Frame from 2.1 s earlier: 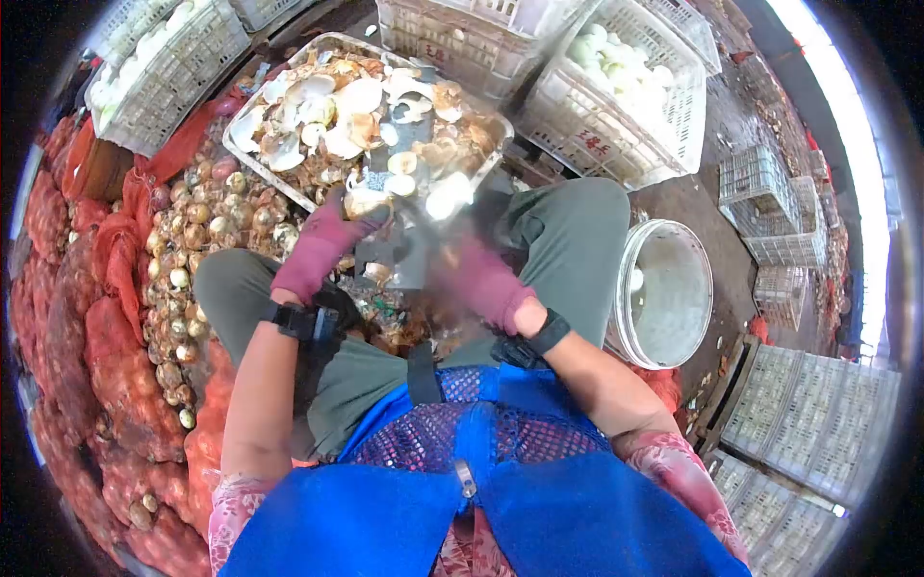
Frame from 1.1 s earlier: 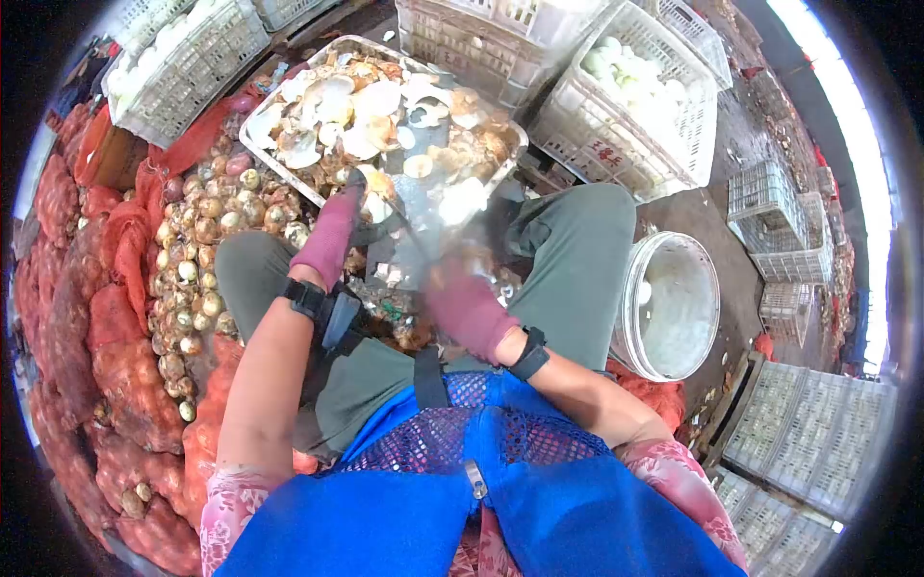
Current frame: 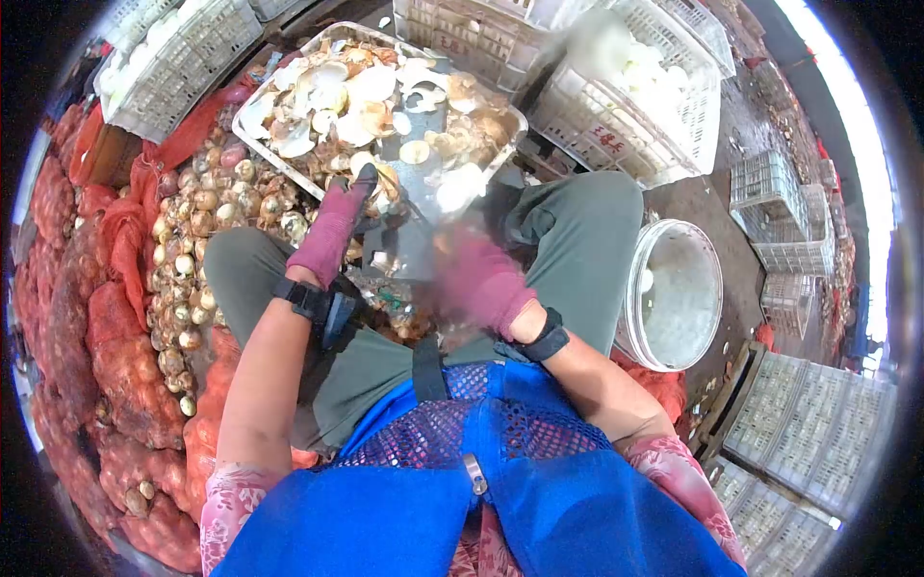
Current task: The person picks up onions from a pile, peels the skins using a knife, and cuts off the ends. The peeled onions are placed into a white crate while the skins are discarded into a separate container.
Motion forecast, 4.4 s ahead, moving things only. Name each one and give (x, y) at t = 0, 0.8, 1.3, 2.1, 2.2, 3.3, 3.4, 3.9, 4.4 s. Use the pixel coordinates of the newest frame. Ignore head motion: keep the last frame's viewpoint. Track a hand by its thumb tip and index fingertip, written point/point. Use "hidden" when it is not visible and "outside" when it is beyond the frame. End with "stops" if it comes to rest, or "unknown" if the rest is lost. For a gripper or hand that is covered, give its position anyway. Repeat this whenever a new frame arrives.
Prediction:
curved knife: (416, 213) (418, 222) (439, 230) (404, 208) (407, 209) (423, 220) (424, 219) (429, 212) (426, 197)
left hand: (368, 169)/(359, 175) (366, 173)/(368, 173) (345, 170)/(367, 166) (363, 157)/(362, 170) (364, 155)/(361, 161) (390, 180)/(372, 157) (388, 182)/(374, 150) (391, 178)/(373, 153) (376, 177)/(361, 159)
right hand: (433, 263)/(445, 239) (430, 267)/(444, 237) (436, 283)/(449, 258) (432, 259)/(440, 229) (424, 259)/(434, 238) (440, 264)/(444, 247) (448, 270)/(457, 250) (443, 233)/(427, 239) (427, 238)/(443, 221)

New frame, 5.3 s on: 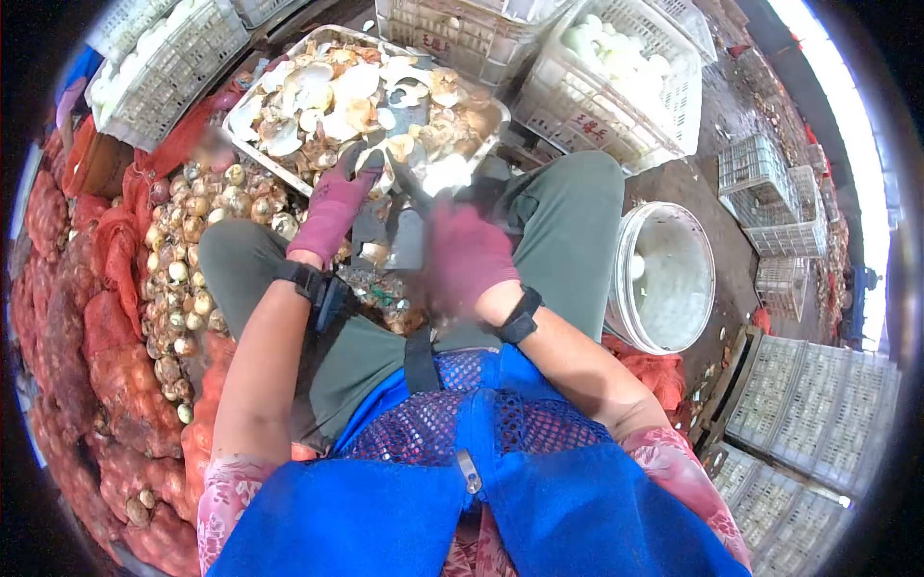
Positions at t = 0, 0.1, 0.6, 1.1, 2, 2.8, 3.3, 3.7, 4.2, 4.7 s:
curved knife: (413, 188) (413, 187) (412, 183) (417, 190) (409, 182) (401, 197) (396, 223) (414, 207) (404, 211) (402, 201)
large onion: (372, 167) (373, 167) (382, 159) (388, 158) (352, 181) (368, 174) (361, 182) (366, 174) stops
left hand: (381, 158)/(359, 142) (384, 157)/(359, 142) (394, 171)/(368, 140) (395, 168)/(373, 139) (330, 184)/(335, 163) (372, 180)/(347, 149) (354, 183)/(343, 163) (345, 184)/(346, 157) (333, 186)/(339, 174) (334, 181)/(334, 165)
right hand: (453, 234)/(446, 200) (451, 235)/(446, 197) (438, 240)/(439, 192) (435, 240)/(438, 200) (423, 233)/(440, 206) (439, 248)/(429, 208) (424, 267)/(416, 232) (423, 249)/(426, 231) (419, 258)/(430, 226) (431, 253)/(424, 224)

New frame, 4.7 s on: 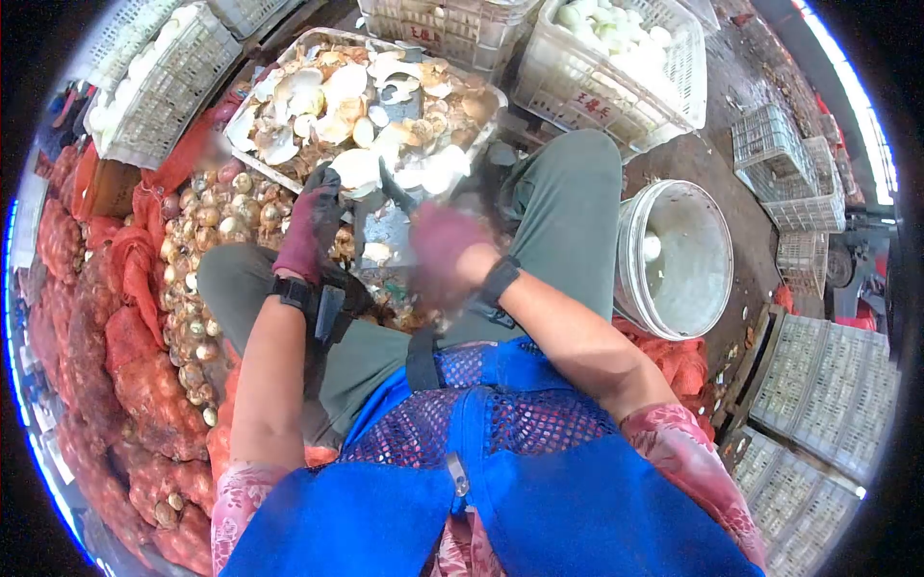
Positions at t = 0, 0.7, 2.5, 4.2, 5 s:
curved knife: (400, 198) (402, 195) (406, 187) (397, 77) (405, 89)
large onion: (355, 173) (349, 185) (346, 176) (316, 65) (315, 70)
left hand: (330, 184)/(330, 168) (342, 206)/(341, 173) (333, 207)/(336, 177) (286, 88)/(298, 67) (282, 93)/(298, 78)
right hand: (433, 248)/(424, 219) (443, 241)/(438, 200) (437, 222)/(446, 206) (418, 101)/(413, 105) (417, 108)/(437, 84)

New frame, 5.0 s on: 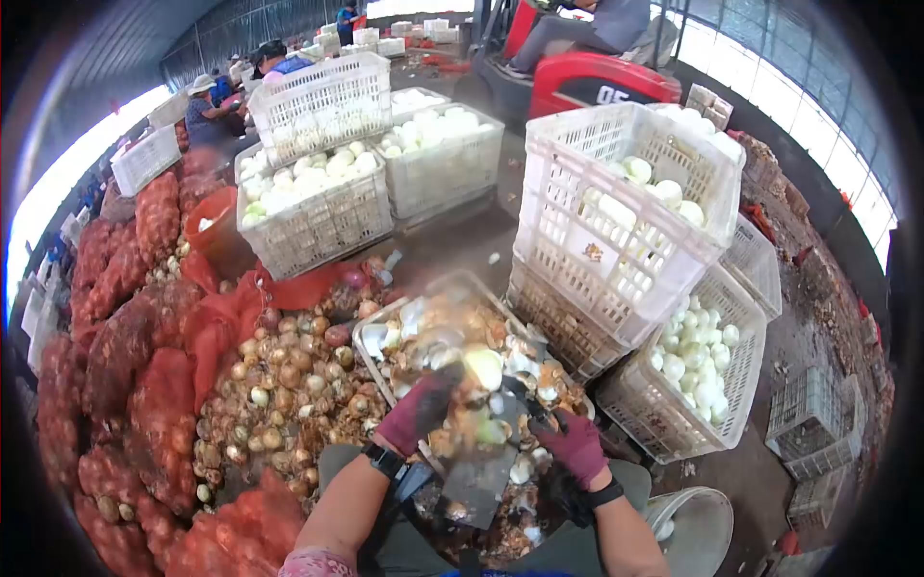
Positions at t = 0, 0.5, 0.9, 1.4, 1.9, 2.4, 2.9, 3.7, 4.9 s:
curved knife: (531, 405) (541, 399) (549, 390) (538, 397) (540, 400) (532, 405) (496, 456) (506, 428) (609, 470)
large onion: (478, 369) (488, 367) (506, 355) (496, 353) (481, 367) (522, 335) (470, 374) (446, 391) (646, 402)
left hand: (448, 378)/(460, 364) (460, 379)/(465, 368) (435, 348)/(435, 335) (458, 369)/(459, 346) (475, 385)/(477, 352) (459, 363)/(465, 334) (490, 388)/(463, 326) (422, 356)/(437, 346) (470, 370)/(478, 359)
right hand: (536, 429)/(555, 407) (546, 432)/(561, 410) (554, 421)/(560, 415) (540, 418)/(536, 428) (543, 427)/(557, 406) (547, 419)/(533, 437) (520, 456)/(502, 460) (505, 457)/(511, 444) (594, 516)/(582, 513)

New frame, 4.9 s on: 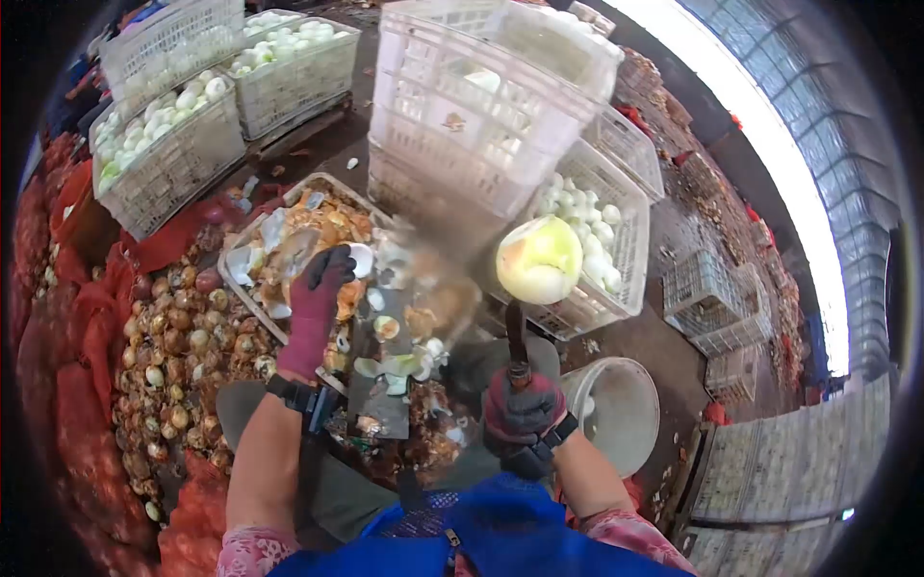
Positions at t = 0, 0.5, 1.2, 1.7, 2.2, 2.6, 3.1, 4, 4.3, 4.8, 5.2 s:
curved knife: (515, 339) (436, 412) (489, 430) (421, 417) (384, 410) (409, 388) (404, 414) (415, 423) (431, 406) (611, 428) (578, 425)
large onion: (539, 260) (409, 333) (263, 298) (359, 386) (360, 388) (359, 396) (351, 384) (361, 380) (373, 367) (592, 415) (587, 413)
left hand: (339, 261)/(345, 250) (382, 379)/(402, 313) (257, 312)/(254, 279) (374, 406)/(357, 362) (363, 416)/(350, 366) (371, 421)/(356, 369) (349, 409)/(343, 376) (365, 404)/(352, 352) (371, 402)/(361, 359) (361, 380)/(361, 361) (354, 382)/(356, 374)
right hand: (515, 392)/(501, 392) (468, 441)/(458, 459) (497, 427)/(475, 440) (445, 432)/(444, 407) (436, 416)/(423, 401) (449, 402)/(438, 387) (427, 425)/(431, 398) (447, 463)/(454, 438) (464, 448)/(469, 429) (613, 440)/(617, 446) (582, 433)/(587, 434)

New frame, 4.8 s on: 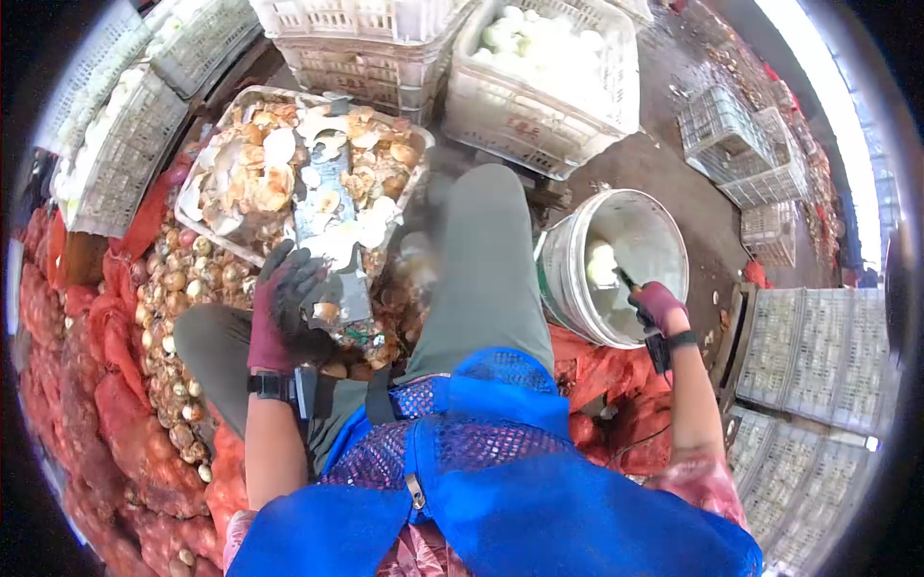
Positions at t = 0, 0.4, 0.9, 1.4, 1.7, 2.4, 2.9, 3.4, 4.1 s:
curved knife: (628, 281) (594, 281) (614, 274) (691, 4) outside (186, 282) (174, 295) (187, 278) (176, 297)
large onion: (602, 265) (596, 263) (588, 260) outside outside hidden hidden hidden hidden
left hand: (286, 265)/(291, 245) (288, 269)/(296, 261) (287, 261)/(289, 249) (281, 257)/(286, 242) (276, 264)/(279, 248) (183, 363)/(184, 351) (247, 402)/(248, 400) (318, 398)/(318, 396) (285, 368)/(275, 385)
right hand: (632, 296)/(638, 305) (600, 290)/(607, 291) (625, 293)/(618, 297) (684, 70)/(692, 49) outside (220, 321)/(228, 324) (210, 326)/(212, 350) (222, 307)/(224, 339) (203, 330)/(207, 356)

